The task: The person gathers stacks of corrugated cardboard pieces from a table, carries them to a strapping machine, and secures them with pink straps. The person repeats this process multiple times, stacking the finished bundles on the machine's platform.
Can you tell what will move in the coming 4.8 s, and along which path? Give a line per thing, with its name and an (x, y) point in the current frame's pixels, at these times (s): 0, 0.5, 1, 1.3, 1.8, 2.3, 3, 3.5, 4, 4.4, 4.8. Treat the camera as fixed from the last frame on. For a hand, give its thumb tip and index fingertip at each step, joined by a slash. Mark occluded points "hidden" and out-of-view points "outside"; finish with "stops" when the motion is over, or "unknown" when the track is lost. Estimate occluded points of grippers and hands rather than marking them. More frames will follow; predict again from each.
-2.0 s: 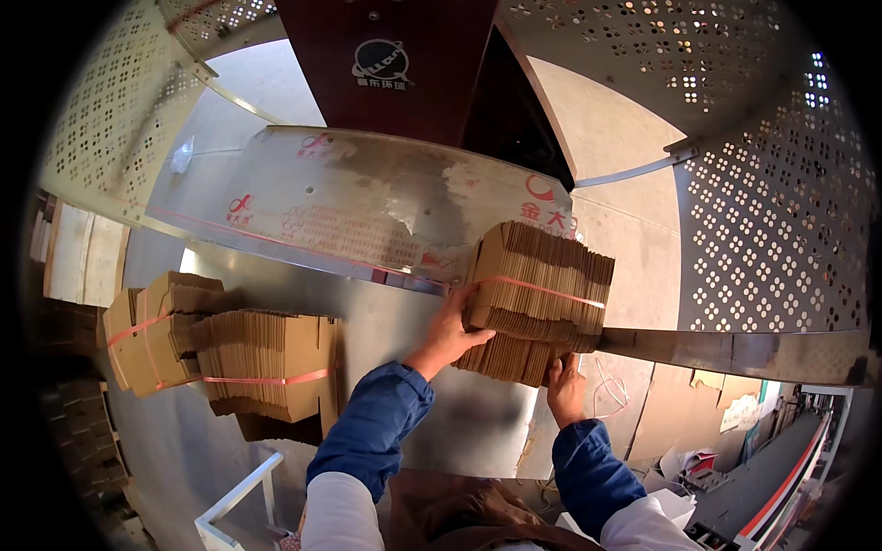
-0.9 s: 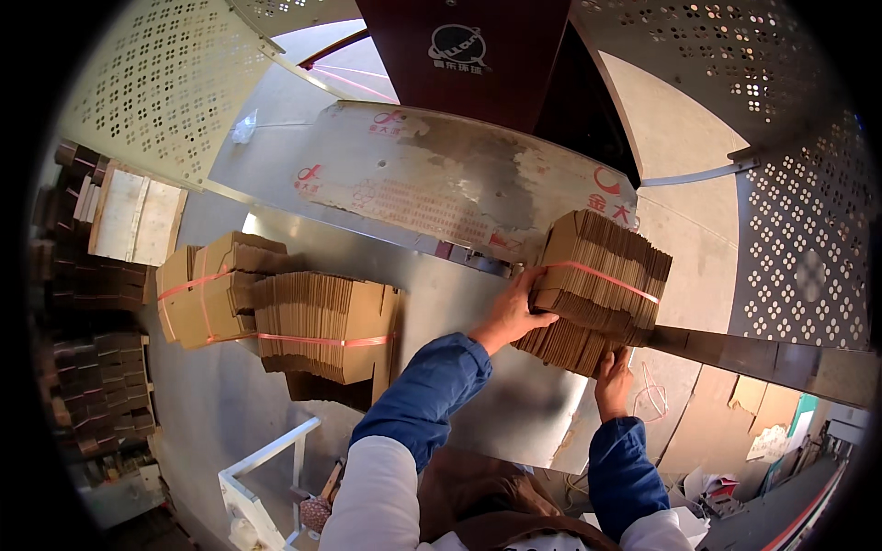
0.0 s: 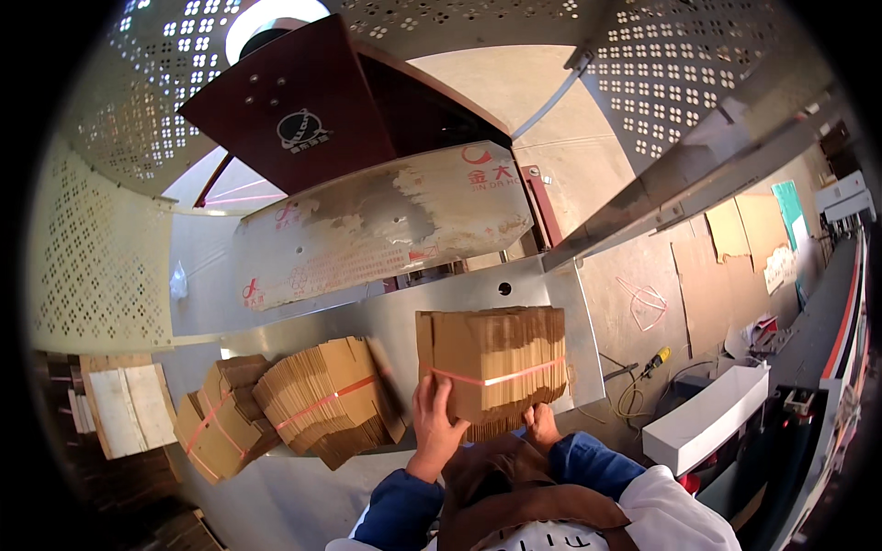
strapped stack of cardboard pieces: (491, 369) (524, 308) (542, 320) (542, 320) (542, 320) (542, 320) (542, 320) (531, 305) (490, 278) (504, 238) (486, 217)
strapped stack of cardboard pieces: (328, 398) (328, 398) (321, 403) (344, 379) (365, 376) (395, 418) (459, 423) (462, 400) (408, 358) (412, 300) (406, 285)
left hand: (470, 412)/(452, 374) (498, 356)/(523, 324) (282, 422)/(265, 370) (303, 374)/(290, 323) (311, 346)/(309, 308) (341, 375)/(356, 369) (393, 434)/(395, 419) (390, 417)/(388, 401) (337, 380)/(345, 368) (338, 309)/(345, 302) (346, 290)/(348, 278)
right hand: (525, 407)/(528, 410) (486, 356)/(480, 351) (404, 446)/(410, 410) (426, 408)/(431, 390) (456, 395)/(458, 394) (478, 435)/(472, 429) (519, 400)/(518, 386) (599, 316)/(588, 315) (547, 293)/(534, 291) (562, 284)/(560, 283) (485, 217)/(493, 186)

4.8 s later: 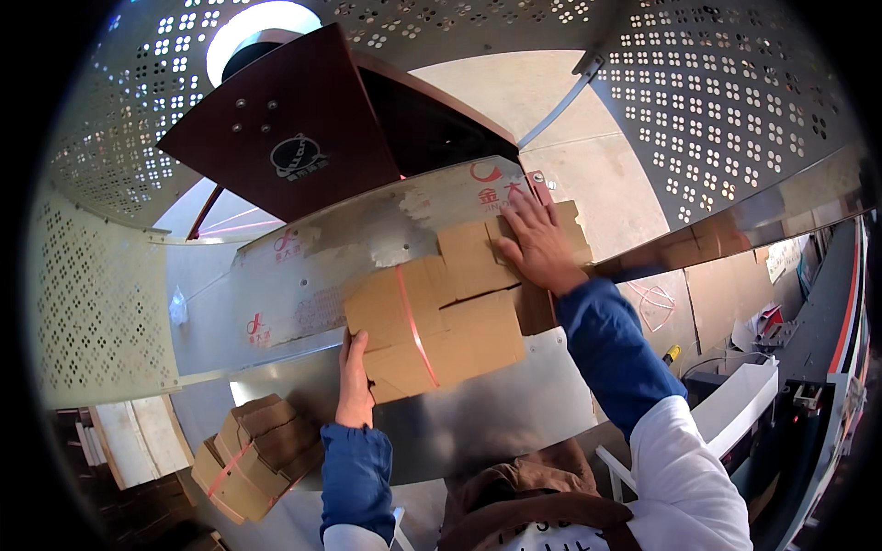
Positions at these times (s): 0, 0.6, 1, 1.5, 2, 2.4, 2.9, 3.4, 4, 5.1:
strapped stack of cardboard pieces: (515, 256) (523, 261) (518, 262) (521, 254) (515, 250) (514, 245) (508, 243) (508, 250) (492, 271) (474, 224)
strapped stack of cardboard pieces: (430, 328) (431, 321) (426, 324) (422, 322) (418, 319) (421, 314) (421, 311) (420, 313) (439, 374) (486, 354)
left hand: (363, 333)/(362, 317) (363, 328)/(366, 321) (368, 341)/(368, 329) (375, 333)/(376, 332) (375, 323)/(378, 326) (372, 319)/(376, 323) (370, 321)/(375, 325) (369, 323)/(374, 327) (408, 407)/(409, 399) (426, 324)/(438, 308)
right hand: (506, 247)/(513, 213) (505, 341)/(489, 308) (510, 345)/(491, 318) (513, 339)/(493, 316) (510, 331)/(490, 307) (507, 325)/(487, 301) (507, 326)/(488, 302) (506, 327)/(488, 305) (501, 240)/(499, 204) (547, 301)/(523, 301)

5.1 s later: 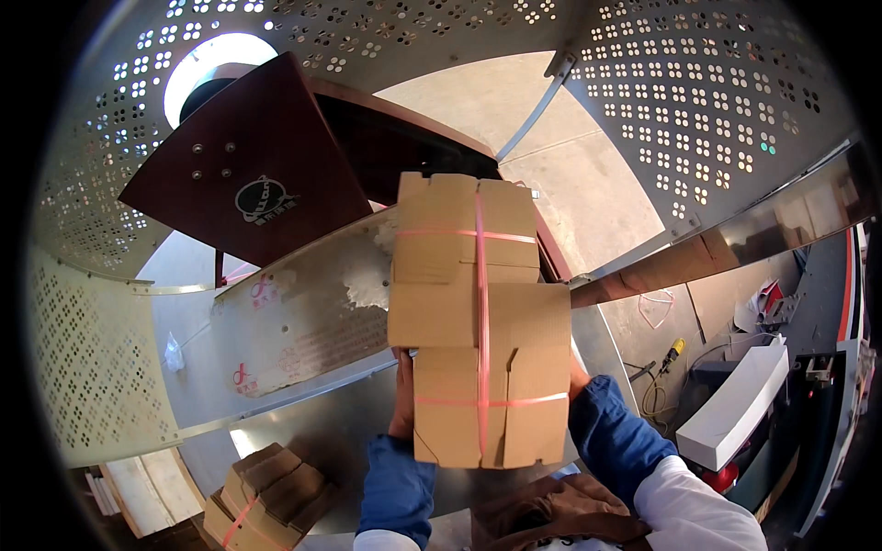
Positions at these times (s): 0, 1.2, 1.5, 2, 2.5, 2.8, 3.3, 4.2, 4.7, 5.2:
strapped stack of cardboard pieces: (464, 248) (534, 309) (534, 309) (534, 309) (534, 309) (534, 309) (527, 284) (392, 369) (520, 314) (532, 316)
strapped stack of cardboard pieces: (491, 386) (581, 421) (581, 421) (581, 421) (581, 421) (581, 421) (582, 381) (465, 471) (540, 436) (548, 430)
cross-strapped cardboard bundle: (266, 500) (266, 500) (266, 500) (276, 512) (344, 464) (337, 465) (323, 482) stops
left hand: (425, 359)/(436, 340) (405, 465)/(401, 453) (322, 531)/(324, 522) (292, 547)/(295, 530) (304, 504)/(308, 483) (296, 511)/(288, 491) (560, 469)/(553, 430) (369, 451)/(364, 439) (448, 399)/(474, 387) (464, 401)/(473, 388)
right hand: (550, 320)/(525, 321) (611, 386)/(595, 360) (311, 494)/(290, 457) (296, 506)/(301, 481) (415, 512)/(434, 502) (420, 488)/(426, 472) (636, 318)/(635, 305) (492, 390)/(482, 379) (577, 402)/(595, 361) (614, 399)/(628, 369)

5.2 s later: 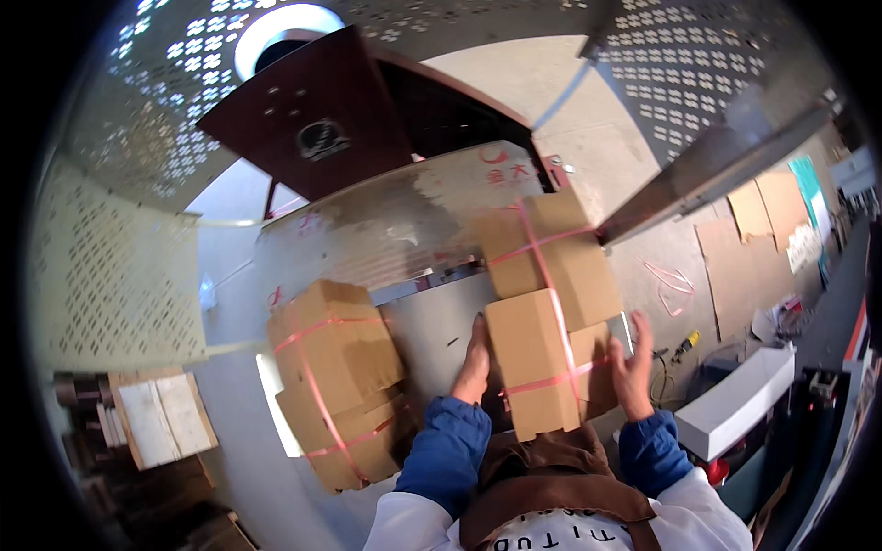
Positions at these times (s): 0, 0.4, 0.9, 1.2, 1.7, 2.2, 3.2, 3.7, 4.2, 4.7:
strapped stack of cardboard pieces: (546, 255) (550, 254) (550, 254) (550, 254) (560, 250) (553, 235) (542, 226) stops
strapped stack of cardboard pieces: (549, 362) (563, 359) (563, 359) (563, 359) (569, 362) (567, 343) (555, 338) stops
cross-strapped cardboard bundle: (342, 384) (338, 385) (446, 341) (443, 339) (446, 336) (439, 318) stops
left hand: (478, 324)/(488, 318) (296, 414)/(301, 403) (386, 355)/(396, 341) (366, 345)/(390, 341) (376, 337)/(399, 332) (364, 308)/(390, 302) (404, 317)/(394, 292) (445, 333)/(438, 290) (450, 328)/(444, 287) (447, 327)/(441, 285)
right hand: (612, 344)/(627, 318) (401, 453)/(412, 416) (498, 430)/(513, 397) (645, 311)/(642, 288) (628, 301)/(605, 303) (636, 275)/(616, 275) (544, 311)/(546, 266) stops

